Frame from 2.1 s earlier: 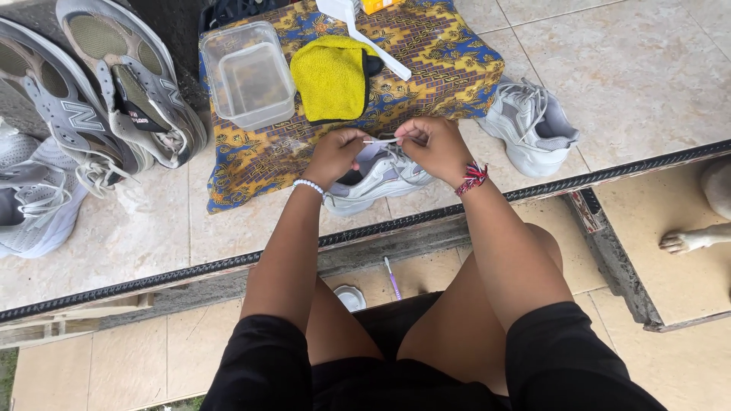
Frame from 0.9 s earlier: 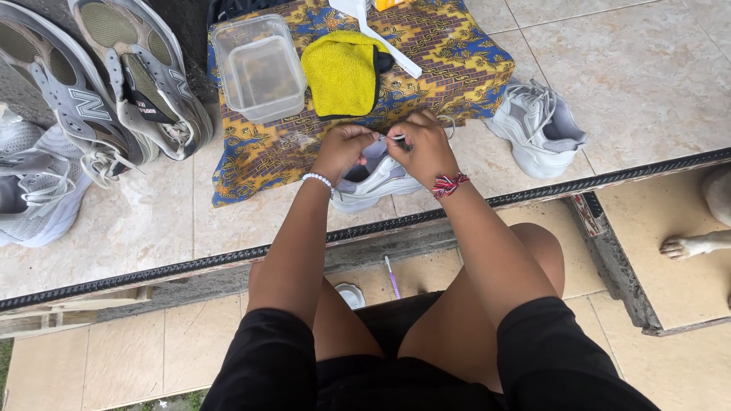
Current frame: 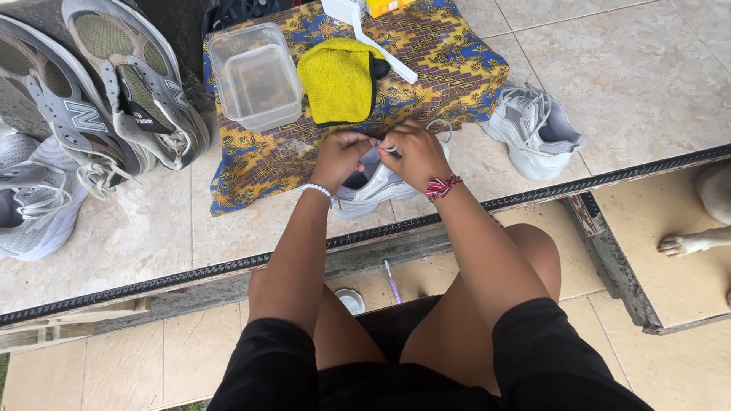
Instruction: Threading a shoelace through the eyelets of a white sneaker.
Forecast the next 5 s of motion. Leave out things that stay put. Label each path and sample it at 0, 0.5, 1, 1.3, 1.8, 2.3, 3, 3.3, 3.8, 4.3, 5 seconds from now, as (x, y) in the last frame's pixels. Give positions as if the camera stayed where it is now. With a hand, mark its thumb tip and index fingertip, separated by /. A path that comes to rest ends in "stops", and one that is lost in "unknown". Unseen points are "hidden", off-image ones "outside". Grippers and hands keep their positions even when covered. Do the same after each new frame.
light grey shoelace: (387, 148) (386, 146) (393, 152) (397, 143) (389, 151) (390, 144) (401, 146) (389, 153) (392, 141) (389, 151) (398, 130)
left hand: (371, 144)/(375, 141) (365, 151)/(374, 144) (369, 154)/(378, 152) (357, 126)/(358, 130) (367, 156)/(377, 154) (365, 140)/(373, 150) (391, 132)/(397, 132) (383, 152)/(380, 147) (391, 162)/(385, 151) (386, 157)/(386, 149) (386, 158)/(386, 148)
right hand: (384, 151)/(387, 153) (385, 148)/(389, 153) (389, 155)/(393, 154) (409, 129)/(411, 128) (393, 154)/(392, 154) (396, 149)/(390, 142) (390, 153)/(388, 157) (393, 155)/(389, 160) (406, 129)/(395, 127) (392, 148)/(388, 143) (418, 106)/(414, 107)

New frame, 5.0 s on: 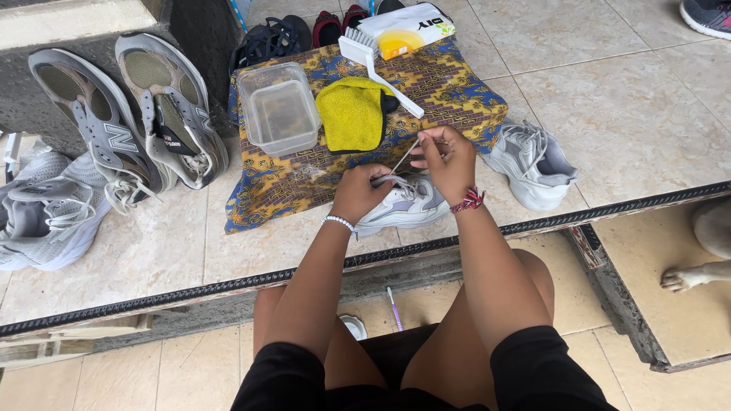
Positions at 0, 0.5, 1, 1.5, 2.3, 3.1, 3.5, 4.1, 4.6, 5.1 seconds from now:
light grey shoelace: (405, 158) (417, 156) (414, 178) (412, 176) (415, 177) (410, 186) stops
left hand: (393, 184)/(394, 174) (389, 182)/(384, 171) (396, 189)/(383, 177) (390, 202)/(394, 188) (396, 200)/(403, 192) (395, 195)/(398, 190) (395, 191)/(398, 187) (393, 198)/(391, 184) (393, 200)/(381, 191) (375, 200)/(383, 194)
right hand: (424, 137)/(421, 138) (431, 138)/(431, 128) (429, 183)/(428, 173) (422, 187)/(427, 186) (440, 187)/(429, 175) (424, 199)/(417, 189) (424, 199)/(419, 192) (422, 195)/(415, 195) (439, 183)/(431, 182) (451, 177)/(444, 186)

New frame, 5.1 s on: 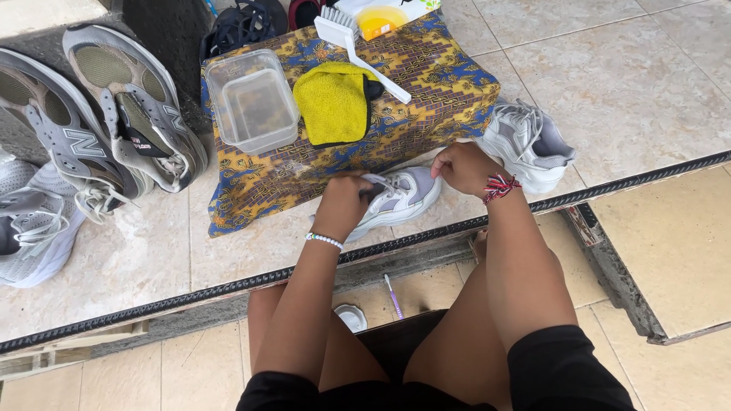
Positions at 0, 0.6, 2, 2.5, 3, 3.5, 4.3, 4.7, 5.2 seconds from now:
white and grey sneaker: (386, 201) (388, 185) (392, 189) (393, 192) (391, 192) (383, 193) (385, 195) stops
light grey shoelace: (396, 184) (393, 174) (398, 161) (401, 138) (422, 140) (411, 158) (412, 151) (396, 169) (390, 182)
left hand: (364, 197)/(372, 190) (377, 190)/(373, 169) (376, 182)/(376, 171) (390, 165)/(380, 148) (375, 192)/(357, 209) (395, 190)/(399, 193) (380, 193)/(370, 176) (386, 196)/(382, 188) (387, 198)/(383, 192)
right hand: (443, 169)/(435, 178) (408, 179)/(394, 180) (401, 156)/(390, 157) (399, 145)/(391, 129) (433, 117)/(420, 107) (416, 146)/(405, 129) (448, 113)/(437, 94) (399, 154)/(388, 152) (394, 175)/(388, 182)

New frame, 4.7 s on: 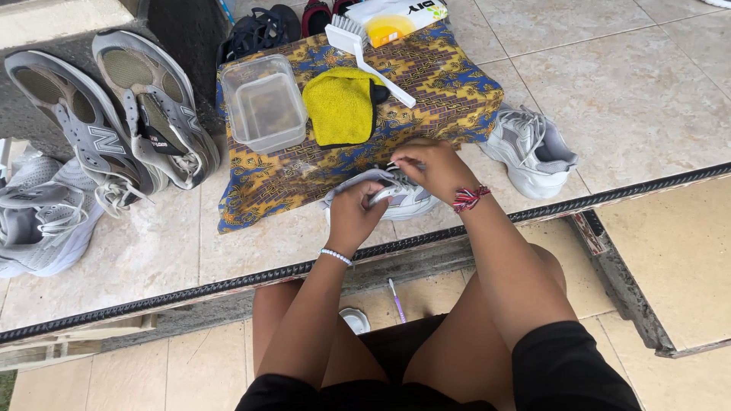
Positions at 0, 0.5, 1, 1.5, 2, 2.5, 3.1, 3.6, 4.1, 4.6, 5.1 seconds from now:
light grey shoelace: (397, 172) (392, 185) (386, 184) (387, 189) (388, 189) (387, 189) (387, 188) stops
right hand: (401, 159)/(390, 156) (396, 179)/(390, 186) (393, 186)/(384, 189) (393, 190)/(382, 185) (394, 190)/(384, 187) (394, 189)/(384, 190) (394, 191)/(386, 190) (395, 189)/(387, 191) (395, 190)/(386, 192) (392, 202)/(379, 176) (385, 184)/(383, 184)

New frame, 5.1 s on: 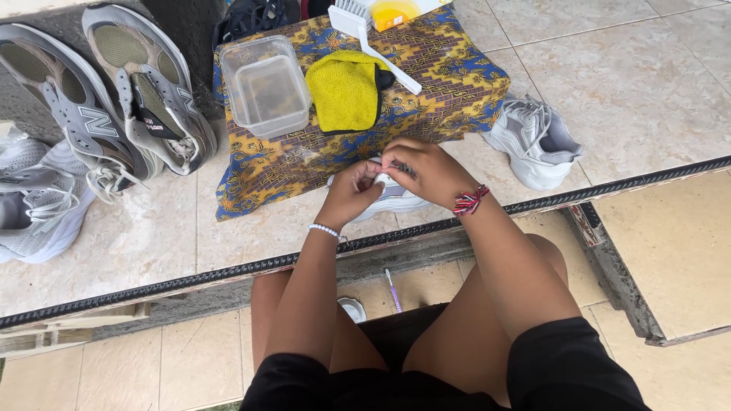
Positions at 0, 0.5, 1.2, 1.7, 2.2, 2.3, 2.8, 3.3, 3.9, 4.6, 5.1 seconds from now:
light grey shoelace: (388, 169) (382, 176) (384, 163) (393, 173) (397, 158) (398, 153) (400, 152) (390, 172) (397, 160) (398, 165) (412, 153)
left hand: (383, 187)/(386, 175) (382, 188)/(387, 175) (387, 190)/(391, 173) (383, 189)/(386, 176) (383, 187)/(385, 175) (383, 183)/(386, 174) (360, 181)/(353, 182) (366, 197)/(359, 200) (354, 163)/(365, 159) (381, 142)/(389, 148) (412, 159)/(411, 168)
right hand: (390, 168)/(389, 168) (389, 176)/(390, 178) (378, 190)/(371, 205) (400, 191)/(407, 186) (397, 149)/(401, 136) (401, 146)/(403, 130) (405, 153)/(417, 161) (400, 193)/(418, 200) (409, 186)/(407, 175) (410, 171)/(419, 171) (417, 151)/(412, 139)

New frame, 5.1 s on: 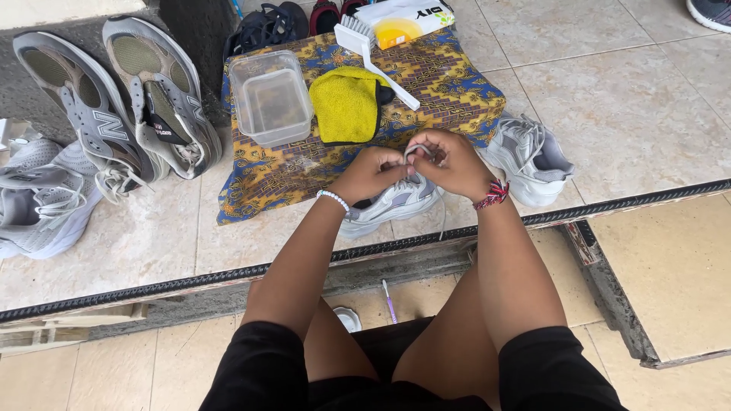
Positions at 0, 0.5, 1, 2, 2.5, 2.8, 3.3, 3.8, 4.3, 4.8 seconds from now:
light grey shoelace: (409, 163) (402, 161) (397, 148) (390, 165) (386, 173) (383, 161) (387, 167) (385, 174) (386, 186) (387, 187)
left hand: (409, 169)/(408, 178) (398, 142)/(403, 154) (387, 145)/(391, 164) (387, 156)/(394, 156) (386, 158)/(379, 166) (378, 157)/(364, 161) (378, 156)/(367, 153) (376, 166)/(374, 167) (366, 173)/(394, 171) (369, 183)/(378, 182)
right hand: (413, 162)/(408, 150) (406, 178)/(410, 176) (431, 138)/(434, 157) (411, 163)/(407, 159) (398, 170)/(386, 171) (400, 149)/(389, 155) (404, 170)/(409, 181) (392, 193)/(397, 212) (390, 198)/(397, 199) (399, 191)/(405, 197)

